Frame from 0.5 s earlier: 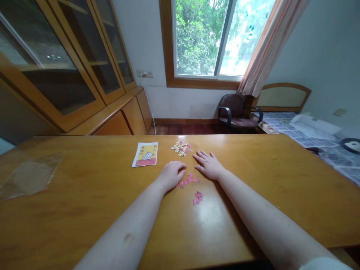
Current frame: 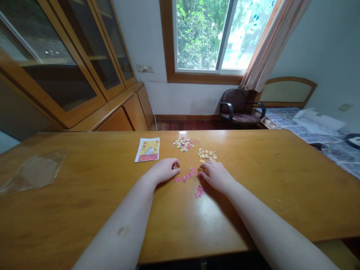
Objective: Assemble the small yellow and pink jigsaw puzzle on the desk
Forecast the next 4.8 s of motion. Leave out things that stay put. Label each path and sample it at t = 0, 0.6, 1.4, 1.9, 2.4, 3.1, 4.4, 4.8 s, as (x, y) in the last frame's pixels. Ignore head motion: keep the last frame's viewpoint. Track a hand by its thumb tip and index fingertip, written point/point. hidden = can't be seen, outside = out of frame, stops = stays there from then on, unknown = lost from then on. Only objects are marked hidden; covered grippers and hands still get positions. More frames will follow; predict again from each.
pink puzzle piece: hidden hidden hidden hidden hidden (195, 195) (194, 193) (191, 188)
pink puzzle piece: hidden hidden hidden hidden hidden hidden (203, 189) (211, 188)
left hand: (178, 171)/(179, 167) (187, 176)/(187, 171) (195, 184)/(200, 182) (196, 189)/(202, 185) (196, 184)/(201, 183) (193, 186)/(188, 177) (194, 195)/(193, 191) (190, 190)/(189, 187)
right hand: (200, 171)/(201, 170) (201, 191)/(200, 186) (202, 183)/(205, 183) (205, 182)/(205, 179) (210, 186)/(208, 184) (206, 176)/(205, 177) (205, 189)/(205, 185) (211, 190)/(210, 189)

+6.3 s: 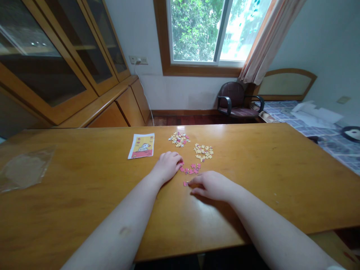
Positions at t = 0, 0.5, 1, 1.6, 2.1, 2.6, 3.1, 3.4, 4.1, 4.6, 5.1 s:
pink puzzle piece: hidden hidden (179, 160) (177, 159) (178, 159) (185, 176) (185, 179) (185, 180) stops
left hand: (182, 164)/(182, 164) (179, 160)/(183, 158) (179, 160)/(181, 158) (177, 161)/(177, 160) (177, 161)/(179, 159) (186, 177)/(186, 175) (186, 177)/(188, 175) (186, 178)/(187, 179) (184, 180)/(187, 180) (184, 180)/(186, 181) (184, 178)/(185, 178)

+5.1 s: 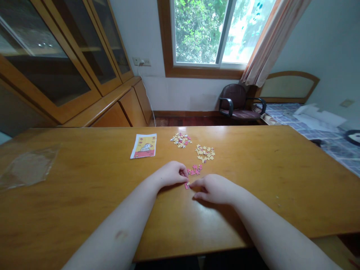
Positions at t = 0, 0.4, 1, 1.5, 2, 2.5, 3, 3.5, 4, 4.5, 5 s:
dark pink puzzle piece: hidden hidden hidden hidden hidden (185, 164) (185, 170) (185, 176) stops
left hand: (186, 179)/(187, 179) (180, 159)/(178, 161) (182, 162)/(181, 163) (187, 174)/(190, 170) (187, 168)/(189, 166) (184, 164)/(186, 164) (185, 172)/(185, 172) (182, 177)/(183, 179) (182, 179)/(181, 181) stops
right hand: (195, 198)/(190, 188) (194, 197)/(190, 189) (193, 197)/(187, 187) (204, 173)/(205, 175) (197, 188)/(195, 186) (194, 195)/(187, 184) stops

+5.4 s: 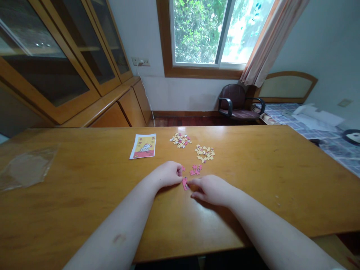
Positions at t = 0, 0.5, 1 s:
right hand: (193, 196)/(188, 185) (192, 195)/(189, 186) (203, 171)/(202, 169)

